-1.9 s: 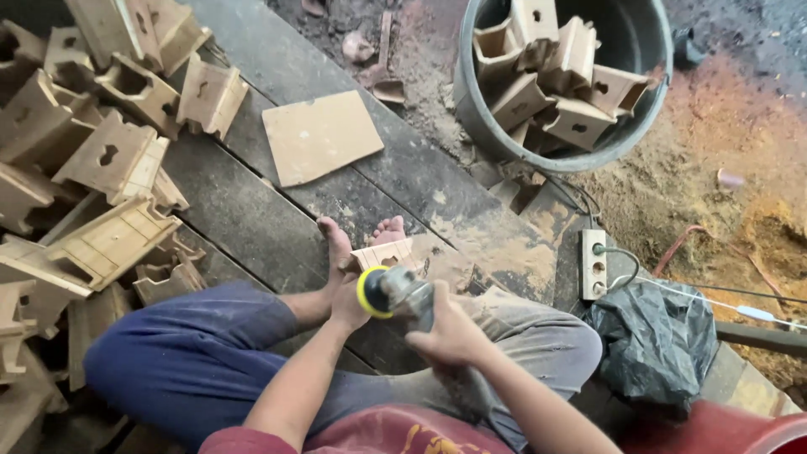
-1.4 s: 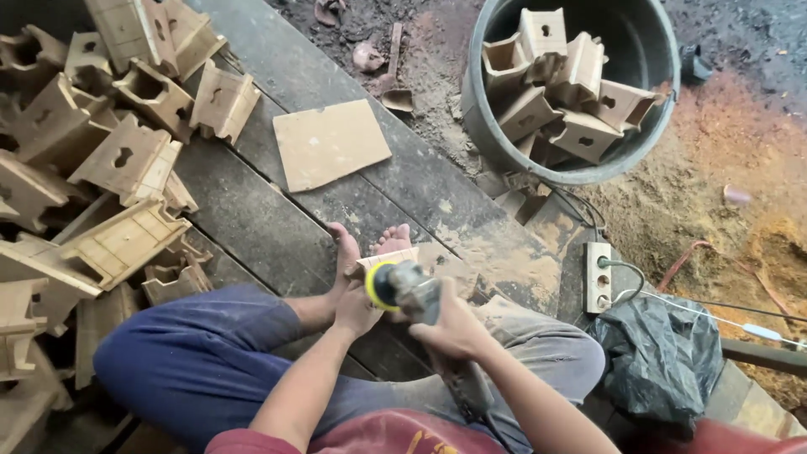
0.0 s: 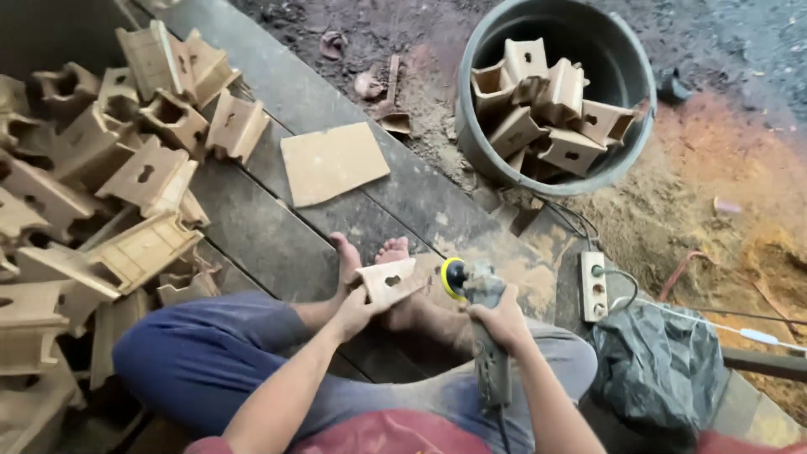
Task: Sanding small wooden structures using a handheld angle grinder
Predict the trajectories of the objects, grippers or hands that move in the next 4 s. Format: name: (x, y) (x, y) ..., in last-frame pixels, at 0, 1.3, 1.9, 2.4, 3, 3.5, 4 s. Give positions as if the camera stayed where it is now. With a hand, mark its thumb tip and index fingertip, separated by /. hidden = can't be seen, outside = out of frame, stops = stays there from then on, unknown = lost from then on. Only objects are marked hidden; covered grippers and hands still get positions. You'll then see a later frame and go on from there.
angle grinder with yellow sanding disc: (485, 309) (521, 331) (545, 336) (539, 325) (532, 311) (464, 309) (409, 282)
small wooden box with keyhole cutout: (391, 282) (366, 236) (266, 194) stops
small wooden box with keyhole cutout: (492, 90) (492, 90) (492, 90) (489, 67) (465, 127) (372, 270) (349, 262)
left hand: (386, 309)/(394, 290) (349, 239)/(345, 239) (383, 153)/(383, 140) (492, 89)/(491, 86) (441, 138)/(439, 114) (367, 288)/(344, 249) (352, 296)/(360, 251)
right hand: (469, 313)/(500, 300) (511, 337)/(534, 319) (526, 344)/(558, 334) unknown

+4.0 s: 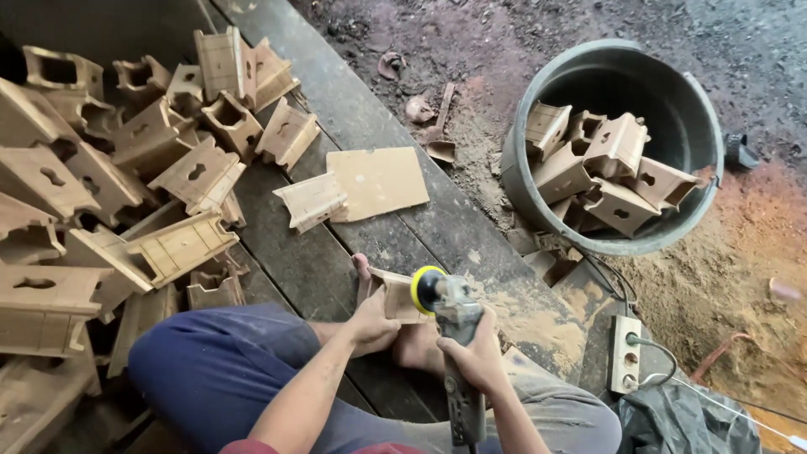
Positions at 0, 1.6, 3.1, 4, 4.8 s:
angle grinder with yellow sanding disc: (459, 333) (460, 342) (483, 354) (443, 338) (438, 322)
small wooden box with keyhole cutout: (397, 296) (405, 289) (412, 308) (400, 313) (398, 313)
left hand: (391, 328)/(405, 283) (407, 329)/(403, 321) (409, 334)/(398, 330) stops
right hand: (445, 344)/(475, 307) (436, 353)/(470, 327) (461, 364)/(492, 339) (426, 356)/(454, 325) (410, 331)/(446, 306)

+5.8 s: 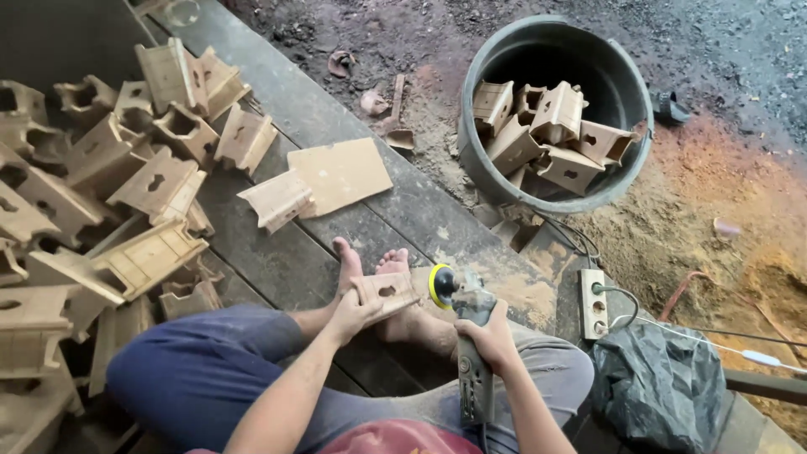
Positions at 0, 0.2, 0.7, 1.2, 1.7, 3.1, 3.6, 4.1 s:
angle grinder with yellow sanding disc: (473, 320) (478, 324) (431, 309) (433, 303) (476, 305) (470, 313) (449, 324) (430, 327)
small wooden box with keyhole cutout: (387, 294) (393, 281) (379, 278) (376, 271) (399, 280) stops
left hand: (393, 306)/(381, 295) (387, 307)/(379, 277) (402, 307)/(399, 278) (396, 305)/(401, 288) (401, 311)/(400, 294) (398, 311)/(389, 312) stops
right hand: (452, 320)/(485, 307) (466, 331)/(491, 310) (421, 326)/(439, 290) (423, 324)/(440, 283) (457, 311)/(489, 292) (444, 321)/(475, 301) (428, 340)/(454, 310) (422, 345)/(442, 311)

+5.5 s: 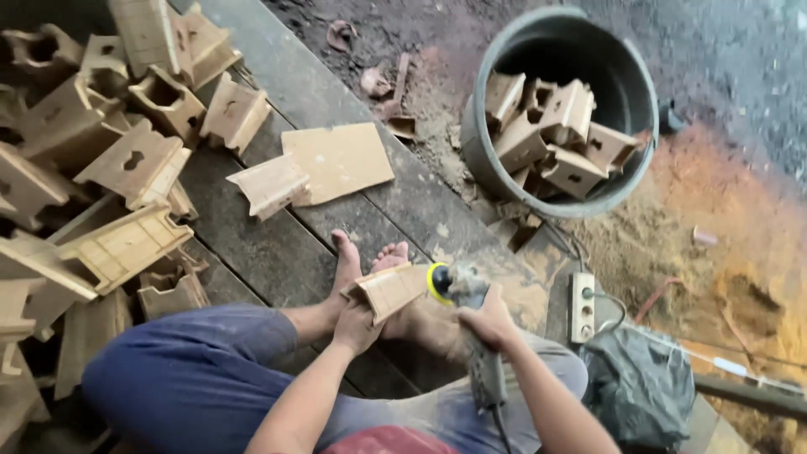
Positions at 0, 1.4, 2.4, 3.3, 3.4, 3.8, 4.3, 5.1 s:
angle grinder with yellow sanding disc: (475, 309) (449, 295) (467, 326) (460, 321) (468, 318) (428, 323) (459, 325) (447, 339)
left hand: (397, 313)/(386, 311) (395, 319)/(387, 312) (382, 306)/(376, 262) (393, 314)/(386, 288) (391, 312)/(386, 294) (400, 306)/(388, 267) (381, 314)/(375, 306) (384, 319)/(374, 313)
right hand: (453, 309)/(482, 291) (431, 305)/(457, 280) (455, 334)/(482, 311) (441, 322)/(472, 304) (449, 318)/(481, 303) (397, 331)/(434, 308) (436, 326)/(469, 310) (424, 347)/(454, 318)

